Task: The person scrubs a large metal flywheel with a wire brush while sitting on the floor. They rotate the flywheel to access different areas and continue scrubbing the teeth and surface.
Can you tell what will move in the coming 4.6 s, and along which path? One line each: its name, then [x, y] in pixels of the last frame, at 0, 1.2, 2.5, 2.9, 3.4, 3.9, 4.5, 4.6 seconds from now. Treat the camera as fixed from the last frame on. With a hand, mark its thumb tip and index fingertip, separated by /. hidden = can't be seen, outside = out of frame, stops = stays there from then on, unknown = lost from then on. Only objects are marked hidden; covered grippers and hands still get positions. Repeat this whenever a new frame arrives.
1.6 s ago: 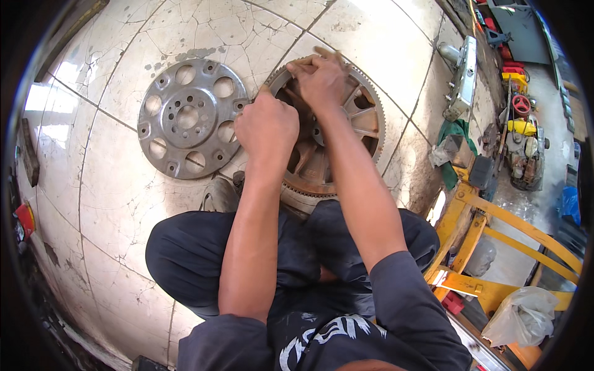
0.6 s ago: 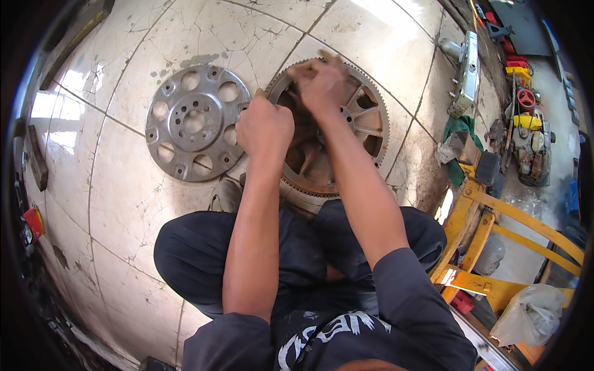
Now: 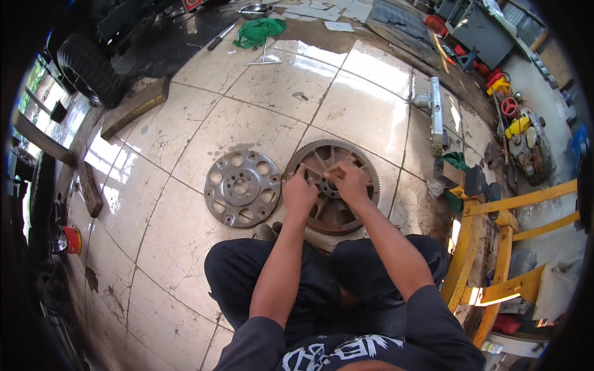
small piece of brown sandpaper: [334, 171] [383, 196] [384, 192] [383, 185] [381, 175] [376, 166] [362, 148] [368, 156]
left hand: [309, 180]/[304, 172] [337, 207]/[334, 198] [352, 216]/[343, 190] [349, 213]/[343, 188] [346, 208]/[344, 189] stops
right hand: [324, 177]/[328, 172] [375, 200]/[376, 198] [375, 192]/[379, 191] [373, 183]/[377, 183] [372, 173]/[376, 175] [368, 167]/[373, 167] [353, 151]/[360, 152] [359, 157]/[365, 157]

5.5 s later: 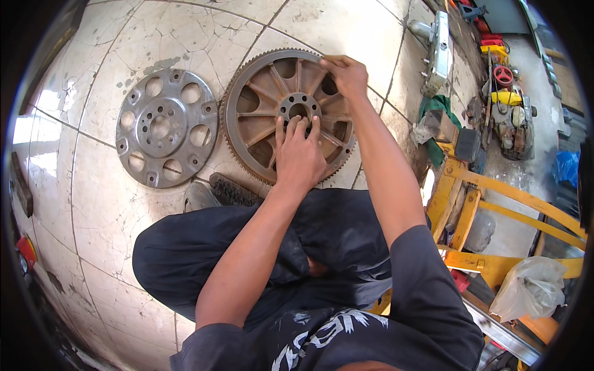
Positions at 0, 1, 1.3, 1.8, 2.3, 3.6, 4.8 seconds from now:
small piece of brown sandpaper: [331, 59] [349, 71] [341, 66] [356, 87] [359, 112] [363, 111] [356, 86]
right hand: [321, 62]/[324, 61] [337, 72]/[343, 72] [329, 68]/[336, 70] [345, 89]/[352, 90] [348, 109]/[354, 110] [353, 108]/[356, 110] [347, 87]/[351, 89]

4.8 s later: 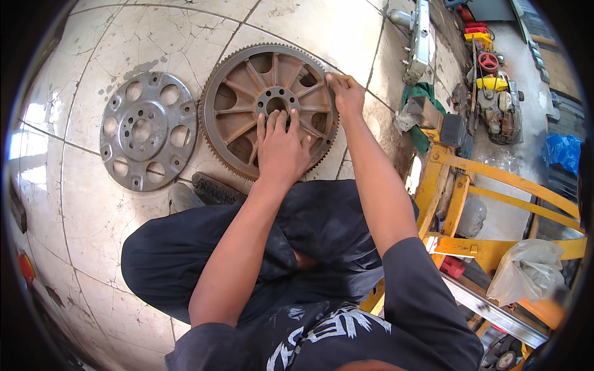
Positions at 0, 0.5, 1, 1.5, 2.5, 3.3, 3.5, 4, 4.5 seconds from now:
small piece of brown sandpaper: [336, 77] [329, 63] [332, 69] [341, 94] [348, 110] [342, 121] [341, 114] [340, 120] [344, 127]
right hand: [326, 78]/[331, 80] [318, 64]/[322, 66] [321, 69]/[326, 70] [330, 92]/[332, 93] [336, 109]/[340, 108] [331, 117]/[335, 117] [329, 115]/[333, 116] [329, 119]/[333, 119] [333, 122]/[337, 123]

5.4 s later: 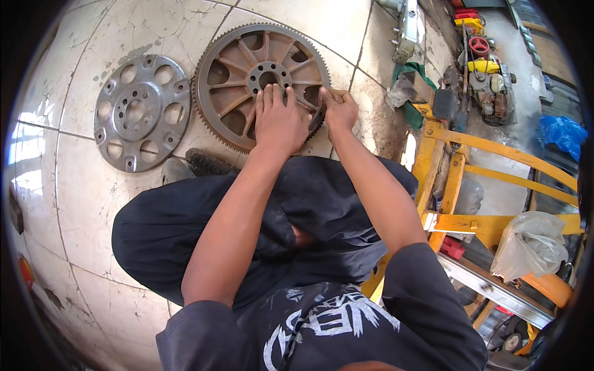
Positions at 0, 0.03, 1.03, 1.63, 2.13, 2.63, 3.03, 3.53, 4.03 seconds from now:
small piece of brown sandpaper: [334, 93] [334, 95] [335, 105] [337, 104] [343, 123] [286, 119] [280, 108] [286, 109] [282, 100]
right hand: [321, 95]/[326, 98] [320, 97]/[325, 100] [325, 105]/[329, 108] [325, 101]/[328, 105] [351, 104]/[346, 106] [297, 115]/[292, 104] [289, 112]/[286, 101] [287, 110]/[286, 101] [290, 106]/[283, 97]

